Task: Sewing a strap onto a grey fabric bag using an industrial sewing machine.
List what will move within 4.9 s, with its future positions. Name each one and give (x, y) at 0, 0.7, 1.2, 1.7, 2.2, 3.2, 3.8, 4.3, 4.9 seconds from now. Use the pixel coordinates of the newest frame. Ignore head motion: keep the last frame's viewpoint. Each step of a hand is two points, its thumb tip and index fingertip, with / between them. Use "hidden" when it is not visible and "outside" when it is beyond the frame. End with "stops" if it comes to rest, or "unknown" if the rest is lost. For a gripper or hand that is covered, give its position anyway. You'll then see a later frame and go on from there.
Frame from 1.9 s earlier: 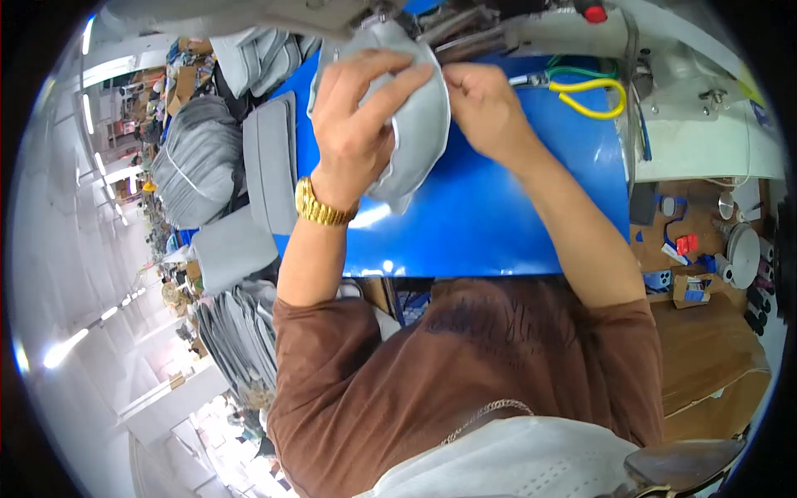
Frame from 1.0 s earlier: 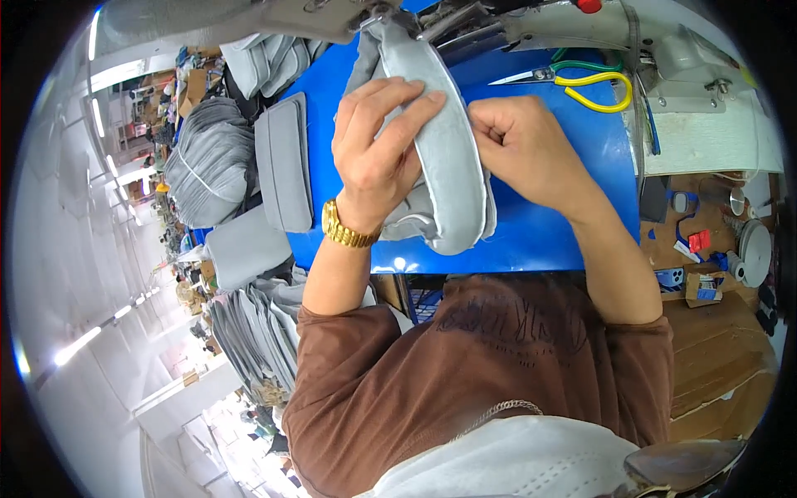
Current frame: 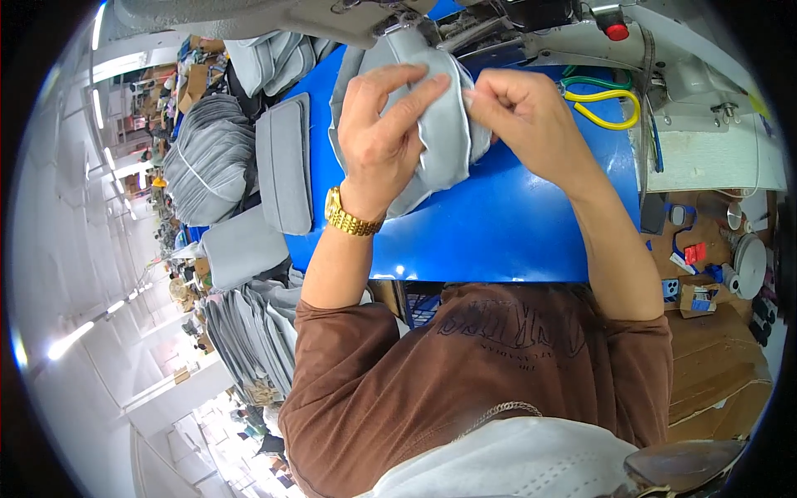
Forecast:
grey fabric bag body with side strip: (423, 122) (395, 90) (404, 86) (370, 101) (416, 167) (447, 177) (453, 163) (455, 154) (428, 106)
left hand: (414, 109)/(446, 81) (439, 127)/(423, 115) (401, 126)/(426, 86) (443, 94)/(458, 63) (422, 81)/(421, 100) (424, 54)/(420, 71) (439, 72)/(440, 92) (441, 67)/(443, 86) (463, 101)/(453, 107)
right hand: (465, 101)/(490, 119) (446, 128)/(466, 139) (445, 130)/(447, 155) (432, 105)/(424, 131) (443, 98)/(446, 127) (475, 97)/(485, 125) (493, 98)/(502, 121) (554, 75)/(567, 108) (494, 111)/(499, 137)

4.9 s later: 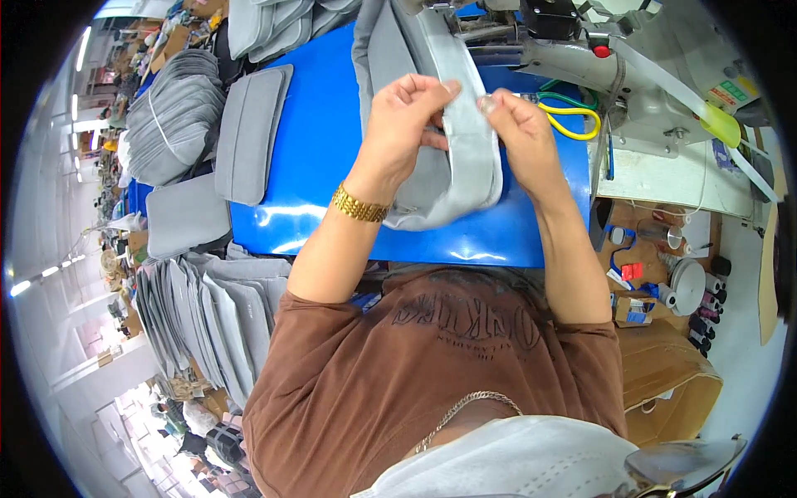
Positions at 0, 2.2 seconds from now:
grey fabric bag body with side strip: (423, 87) (405, 76)
left hand: (458, 89)/(444, 94) (481, 68)/(484, 46)

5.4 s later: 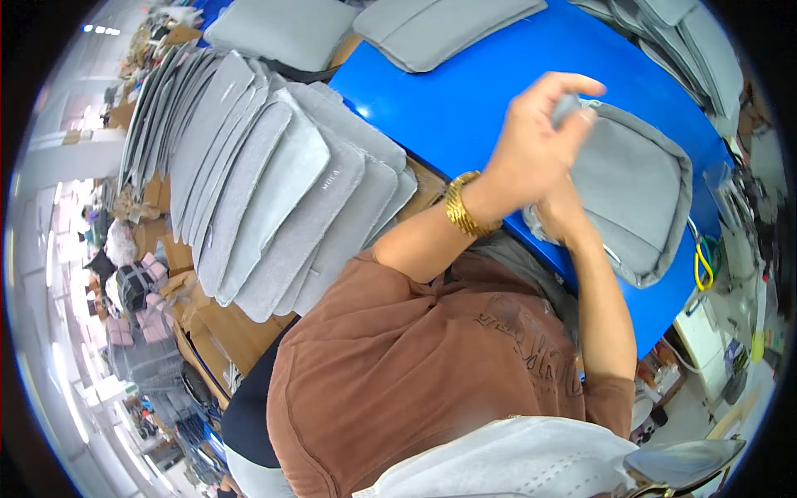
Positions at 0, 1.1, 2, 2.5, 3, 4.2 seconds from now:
grey fabric bag body with side strip: (616, 187) (595, 171) (555, 107) (529, 143) (573, 199) (635, 203)
grey fabric panel with strap band: (442, 22) (452, 3) (594, 247) (632, 239) hidden (714, 441)
left hand: (584, 119)/(588, 103) (446, 15)/(448, 7) (492, 177)/(520, 178) (515, 197)/(532, 186) (543, 234)/(556, 226) (682, 190)/(685, 184)
right hand: (522, 179)/(518, 153) (568, 254)/(583, 237) (632, 238)/(628, 241) (697, 213)/(698, 211) unknown

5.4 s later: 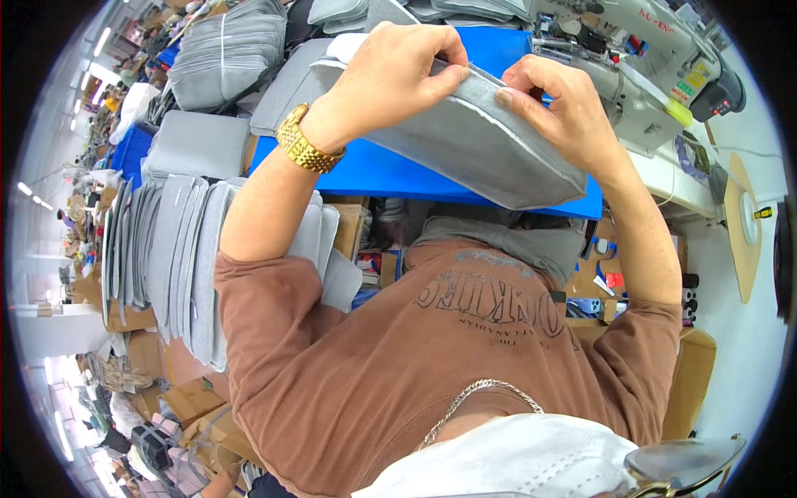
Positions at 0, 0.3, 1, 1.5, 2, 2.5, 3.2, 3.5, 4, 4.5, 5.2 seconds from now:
grey fabric bag body with side strip: (467, 139) (464, 135) (476, 122) (498, 111) (485, 105) (494, 93) (499, 46) (504, 45) (491, 33) stops
grey fabric panel with strap band: (479, 72) (476, 67) (509, 72) (574, 146) (557, 154) (542, 122) (516, 106) (510, 104) (521, 89) (521, 69) (526, 64)
left hand: (465, 69)/(455, 61) (444, 64)/(452, 51) (489, 57)/(491, 57) (505, 46)/(507, 46) (484, 38)/(492, 24) (507, 44)/(511, 31) (512, 87)/(530, 65) (516, 70)/(520, 60) (524, 62)/(528, 58) (503, 75)/(496, 57) (484, 91)/(517, 53)
right hand: (501, 98)/(517, 91) (501, 86)/(515, 84) (518, 84)/(529, 97) (529, 78)/(536, 92) (533, 62)/(531, 74) (531, 71)/(526, 74) (520, 92)/(515, 79) (518, 94)/(514, 77) (520, 74)/(511, 65) (535, 78)/(529, 75) (516, 72)/(505, 80)

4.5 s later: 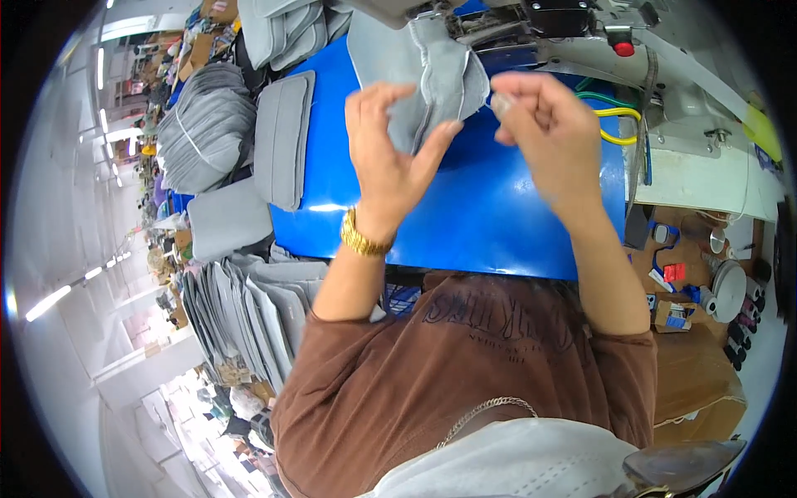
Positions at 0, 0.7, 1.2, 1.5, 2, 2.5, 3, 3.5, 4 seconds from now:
grey fabric bag body with side strip: (405, 68) (400, 69) (402, 54) (408, 47) (409, 47) (400, 48) (401, 42) (379, 64) (412, 146)
grey fabric panel with strap band: (474, 87) (480, 75) (473, 77) (473, 79) (477, 77) (469, 61) (464, 59) (456, 70) hidden
left hand: (444, 115)/(420, 95) (435, 135)/(444, 83) (421, 113)/(450, 75) (427, 112)/(452, 75) (453, 111)/(473, 72) (456, 87)/(470, 62) (449, 81)/(454, 59) (465, 64)/(463, 48) (442, 69)/(420, 30)
right hand: (498, 99)/(494, 86) (456, 113)/(451, 120) (445, 110)/(450, 129) (448, 106)/(457, 135) (449, 101)/(439, 128) (441, 90)/(446, 111) (438, 90)/(452, 101) (447, 83)/(450, 95) (457, 73)/(458, 99)

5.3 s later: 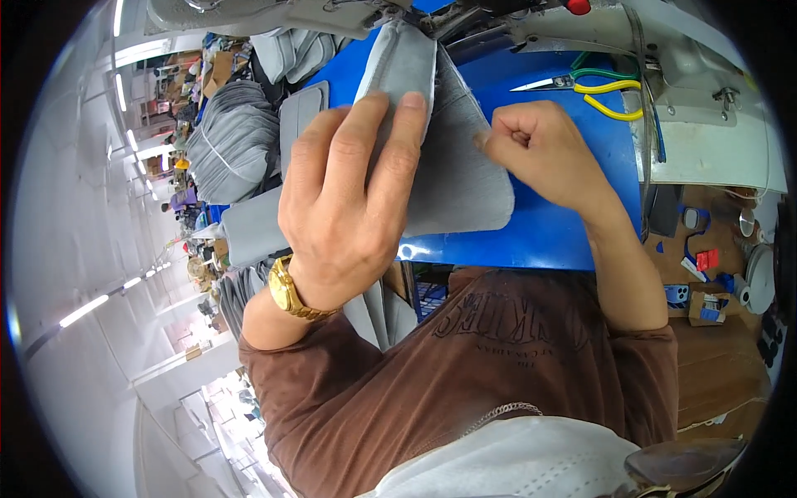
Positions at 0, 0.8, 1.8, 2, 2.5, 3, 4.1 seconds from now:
grey fabric bag body with side strip: (396, 81) (399, 86) (357, 94) (354, 89) (390, 67) (360, 87) (458, 182)
grey fabric panel with strap band: (455, 168) (482, 156) (466, 75) (455, 75) (453, 74) (459, 60) (534, 256)
left hand: (382, 153)/(410, 100) (445, 129)/(457, 98) (448, 67)/(449, 49) (434, 84)/(442, 47) (413, 86)/(426, 51) (447, 74)/(447, 58) (393, 36)/(412, 37)
right hand: (477, 140)/(505, 164) (472, 110)/(482, 143) (440, 112)/(439, 125) (435, 110)/(425, 123) (439, 99)/(424, 122) (434, 91)/(436, 118) (449, 70)/(469, 87)

